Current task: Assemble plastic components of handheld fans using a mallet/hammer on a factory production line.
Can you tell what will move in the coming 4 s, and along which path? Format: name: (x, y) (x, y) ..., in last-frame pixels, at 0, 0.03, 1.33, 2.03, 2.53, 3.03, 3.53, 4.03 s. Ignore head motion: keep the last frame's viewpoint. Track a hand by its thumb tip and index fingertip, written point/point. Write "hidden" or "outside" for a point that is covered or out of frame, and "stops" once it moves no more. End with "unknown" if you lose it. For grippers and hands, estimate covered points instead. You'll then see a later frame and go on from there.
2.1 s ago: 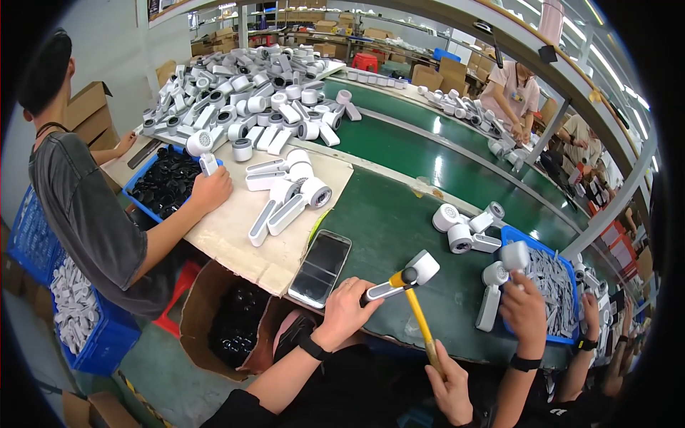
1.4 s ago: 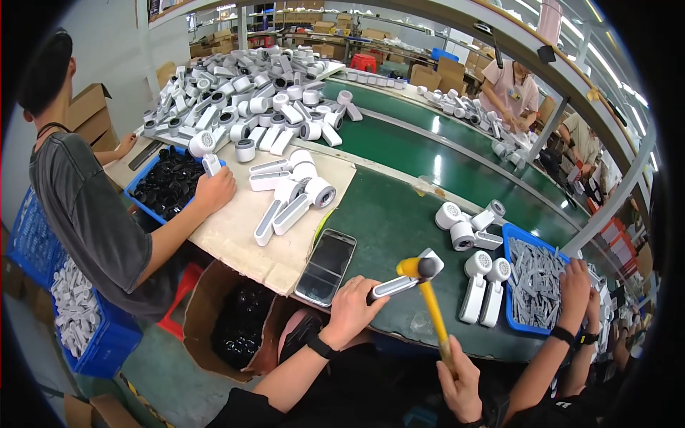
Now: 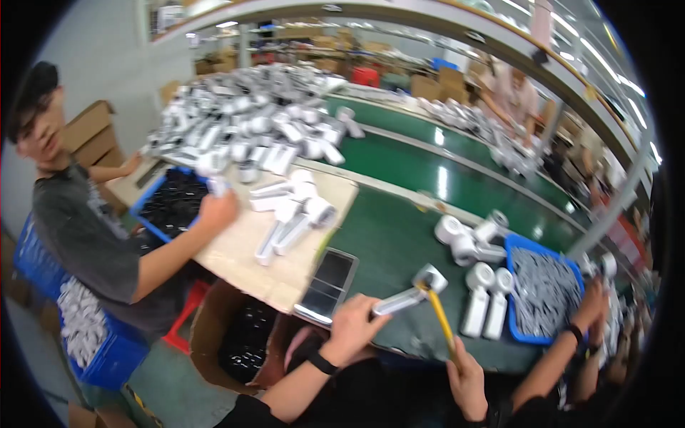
yellow-handled mallet: (442, 319) (441, 319) (409, 407) (437, 376) (436, 392) (426, 337) (421, 327) (409, 334)
white handheld fan: (409, 295) (409, 295) (389, 286) (388, 282) (396, 292) (392, 291) (398, 294) (403, 292)
left hand: (384, 312)/(377, 304) (385, 315)/(378, 307) (369, 306)/(365, 294) (365, 301)/(358, 289) (371, 311)/(366, 297) (379, 310)/(373, 301) (381, 311)/(373, 302) (380, 311)/(370, 306)
right hand: (453, 364)/(460, 339) (454, 363)/(460, 341) outside/(425, 417) (429, 384)/(441, 373) (431, 406)/(436, 389) (425, 395)/(436, 365) (426, 382)/(436, 354) (422, 389)/(429, 360)

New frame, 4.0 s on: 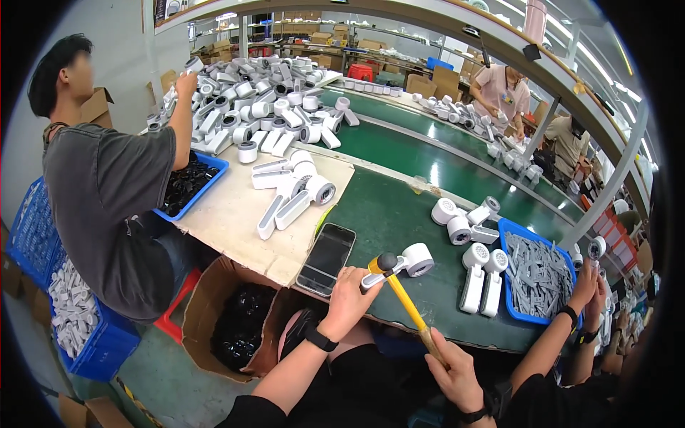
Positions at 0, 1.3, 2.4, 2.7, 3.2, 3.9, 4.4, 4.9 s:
yellow-handled mallet: (408, 305) (415, 306) (499, 304) (511, 288) (431, 303) (414, 307) (424, 301) (416, 304)
white handheld fan: (398, 266) (398, 267) (292, 212) stops
white handheld fan: (474, 276) (474, 276) (466, 271) (469, 272) (398, 265) (397, 270) (393, 272) (393, 276)
left hand: (376, 285)/(365, 280) (378, 282)/(374, 266) (459, 309)/(463, 294) (465, 313)/(468, 292) (379, 284)/(374, 269) (383, 284)/(375, 275) (374, 293)/(364, 280) (374, 292)/(365, 284)
right hand: (425, 362)/(430, 331) (426, 352)/(431, 323) (467, 359)/(480, 329) (473, 363)/(482, 340) (436, 353)/(446, 323) (432, 357)/(439, 325) stops

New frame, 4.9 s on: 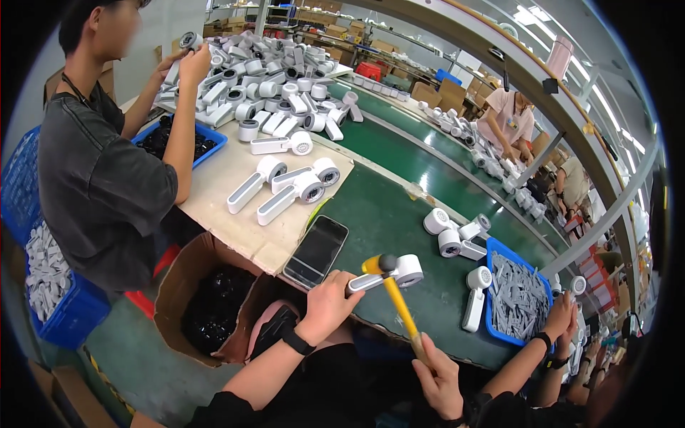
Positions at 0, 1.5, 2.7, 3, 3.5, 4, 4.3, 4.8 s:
yellow-handled mallet: (402, 309) (410, 308) (463, 193) (416, 263) (444, 315) (408, 310) (390, 319) (420, 301)
white handheld fan: (383, 278) (386, 275) (399, 280) (392, 274) (390, 274) (383, 273) stops
left hand: (361, 292)/(353, 281) (364, 291)/(357, 283) (389, 294)/(379, 279) (374, 293)/(360, 282) (372, 292)/(365, 285) (369, 289)/(359, 283) stops
right hand: (411, 365)/(420, 336) (424, 350)/(429, 326) (466, 239)/(464, 213) (412, 312)/(416, 287) (427, 365)/(441, 335) (413, 364)/(423, 336) (404, 369)/(412, 340) (419, 353)/(431, 326)

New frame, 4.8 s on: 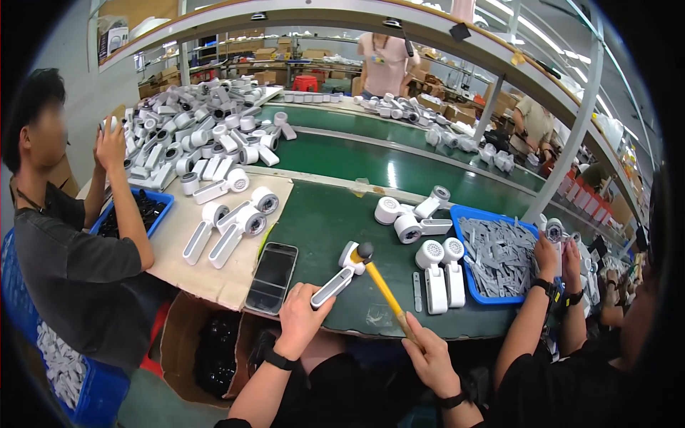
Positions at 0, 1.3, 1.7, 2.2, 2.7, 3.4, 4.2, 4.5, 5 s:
yellow-handled mallet: (387, 295) (463, 321) (467, 321) (465, 313) (448, 316) (432, 323) (404, 308) (389, 277) (389, 291)
white handheld fan: (342, 277) (245, 228) stops
white handheld fan: (433, 275) (433, 275) (435, 269) (411, 258) (357, 273) (356, 274) (349, 275) (349, 279) (344, 285)
gray plastic cover strip: (417, 292) (417, 292) (417, 292) (417, 292) (417, 292) (341, 281) hidden hidden hidden
left hand: (331, 300)/(321, 294) (420, 301)/(399, 277) (446, 292)/(420, 278) (412, 282)/(401, 263) (373, 293)/(369, 273) (345, 292)/(344, 274) (347, 288)/(346, 270) (350, 293)/(348, 279) (346, 294)/(347, 278)
right hand: (404, 347)/(407, 317) (446, 367)/(461, 342) (452, 367)/(468, 344) (413, 346)/(422, 315) (437, 365)/(451, 339) (428, 372)/(438, 346) (410, 358)/(418, 331) (401, 335)/(407, 309) (408, 341)/(411, 315)

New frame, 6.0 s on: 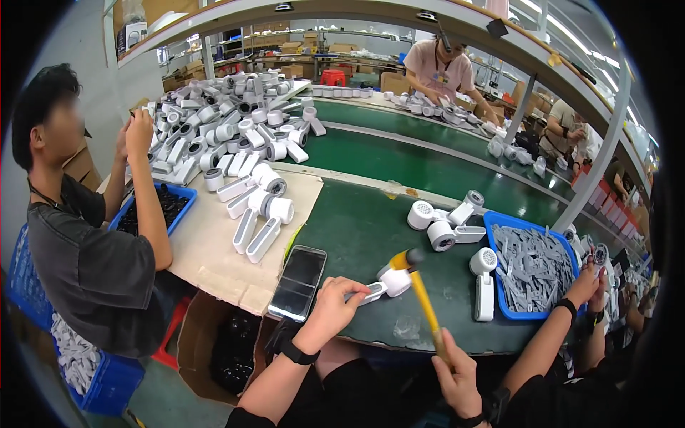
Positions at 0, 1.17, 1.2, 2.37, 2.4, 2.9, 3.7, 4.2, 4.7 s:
yellow-handled mallet: (427, 306) (413, 319) (393, 324) (410, 322) (399, 325) (391, 333) (409, 326) (411, 314) (438, 323)
white handheld fan: (378, 289) (377, 293) (373, 292) (382, 292) (382, 291) (386, 289) (379, 292) (378, 288) (394, 288)
gray plastic cover strip: (368, 292) (367, 295) (362, 297) (371, 295) (372, 294) (369, 295) (357, 301) (340, 283) (404, 184)
left hand: (362, 296)/(366, 290) (362, 307)/(354, 296) (359, 307)/(351, 295) (363, 311)/(353, 300) (363, 310)/(352, 300) (359, 312)/(349, 302) (356, 314)/(347, 303) (341, 310)/(330, 301) (365, 311)/(357, 299)
right hand: (430, 363)/(436, 332) (424, 374)/(433, 343) (420, 375)/(426, 345) (422, 380)/(426, 350) (420, 381)/(423, 350) (413, 383)/(418, 352) (426, 372)/(433, 344) (423, 366)/(434, 335) (437, 377)/(450, 350)

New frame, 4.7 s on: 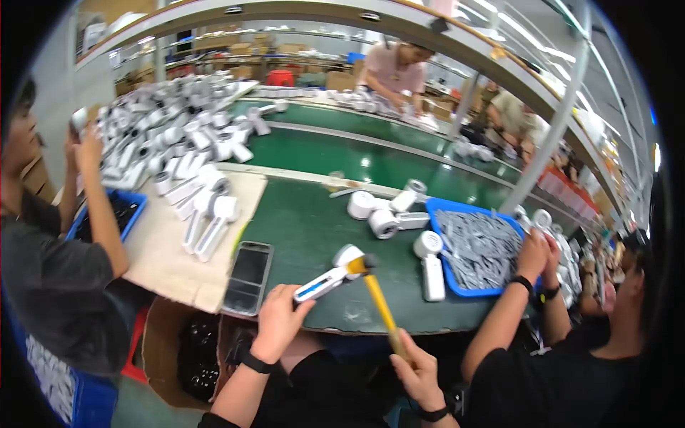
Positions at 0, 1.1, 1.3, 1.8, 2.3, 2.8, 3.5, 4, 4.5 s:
yellow-handled mallet: (382, 307) (392, 263) (390, 262) (388, 267) (392, 265) (395, 266) (376, 283) (357, 308) (359, 308)
gray plastic cover strip: (342, 193) (342, 193) (342, 193) (327, 165) (331, 263) (325, 282) (325, 279) (322, 283) (315, 288)
left hand: (308, 303)/(299, 292) (311, 176)/(316, 172) (316, 179)/(320, 176) (317, 174)/(314, 172) (322, 278)/(322, 262) (319, 289)/(317, 273) (321, 287)/(318, 272) (313, 286)/(313, 274) (302, 291)/(306, 279)
right hand: (392, 360)/(399, 331) (392, 310)/(396, 287) (391, 313)/(395, 289) (390, 317)/(394, 292) (393, 309)/(398, 283) (394, 307)/(399, 281) (387, 334)/(390, 305) (380, 352)/(380, 324) (380, 351)/(381, 322)

